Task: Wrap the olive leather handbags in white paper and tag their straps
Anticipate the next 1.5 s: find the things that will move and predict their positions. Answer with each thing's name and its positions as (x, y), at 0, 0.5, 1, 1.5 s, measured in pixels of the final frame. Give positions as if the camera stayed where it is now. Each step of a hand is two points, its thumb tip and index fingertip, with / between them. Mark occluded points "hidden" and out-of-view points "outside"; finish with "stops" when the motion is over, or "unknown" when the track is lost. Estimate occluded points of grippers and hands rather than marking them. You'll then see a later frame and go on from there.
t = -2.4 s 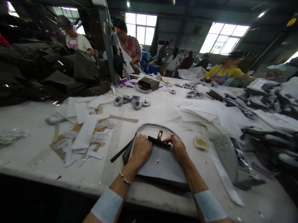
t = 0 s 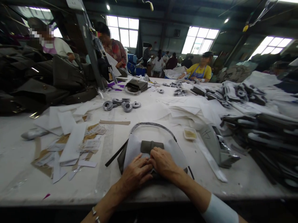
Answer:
left hand: (151, 174)/(155, 167) (124, 160)/(136, 158) (123, 165)/(136, 159) (135, 165)/(143, 159)
right hand: (152, 159)/(152, 160) (156, 178)/(153, 155) (157, 171)/(153, 148) (149, 171)/(145, 153)

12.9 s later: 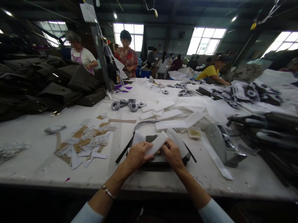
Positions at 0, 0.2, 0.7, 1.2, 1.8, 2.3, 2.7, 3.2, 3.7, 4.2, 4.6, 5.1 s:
white foam strip: (155, 145) (156, 147) (158, 149) (161, 152) (161, 155) (160, 155) (160, 154) (159, 156) (159, 155) (160, 158) (157, 156) (144, 158)
left hand: (152, 156)/(153, 145) (152, 158)/(153, 147) (162, 159)/(163, 147) (159, 159)/(162, 151) (158, 165)/(163, 159) (162, 163)/(167, 155) (158, 158)/(164, 154) (165, 165)/(167, 157) (163, 166)/(164, 154) (161, 167)/(166, 156) (156, 162)/(162, 154) (147, 168)/(151, 158)
right hand: (162, 145)/(159, 145) (171, 144)/(172, 130) (178, 152)/(170, 143) (185, 156)/(173, 149) (185, 160)/(175, 153) (179, 164)/(174, 154) (177, 160)/(171, 153) (171, 169)/(168, 156) (168, 165)/(162, 153) (170, 167)/(164, 155) (166, 168)/(161, 153) (153, 166)/(150, 156)

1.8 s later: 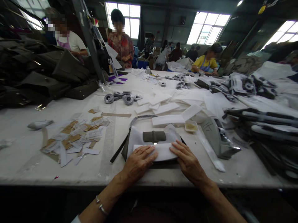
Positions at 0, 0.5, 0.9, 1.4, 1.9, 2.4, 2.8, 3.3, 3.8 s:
white foam strip: (155, 152) (154, 152) (154, 151) (154, 152) (153, 151) (154, 155) (150, 154) (138, 155) (138, 153)
left hand: (152, 161)/(157, 154) (157, 159)/(162, 151) (153, 153)/(158, 150) (160, 160)/(162, 152) (157, 160)/(159, 149) (156, 162)/(160, 151) (150, 158)/(156, 150) (141, 163)/(145, 154) (142, 162)/(147, 153)
right hand: (180, 156)/(169, 149) (174, 159)/(169, 149) (172, 155)/(166, 148) (165, 163)/(163, 151) (162, 160)/(157, 149) (165, 162)/(159, 150) (160, 163)/(155, 148) (147, 162)/(144, 152) (171, 152)/(167, 148)

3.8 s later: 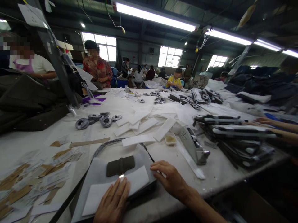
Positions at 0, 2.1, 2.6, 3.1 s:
white foam strip: (117, 190) hidden hidden (121, 183)

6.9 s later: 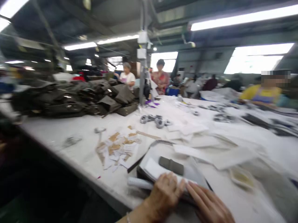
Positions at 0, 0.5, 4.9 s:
left hand: (178, 193)/(183, 183) (180, 199)/(186, 190) (170, 198)/(186, 195)
right hand: (203, 206)/(187, 189) (199, 204)/(198, 192) outside

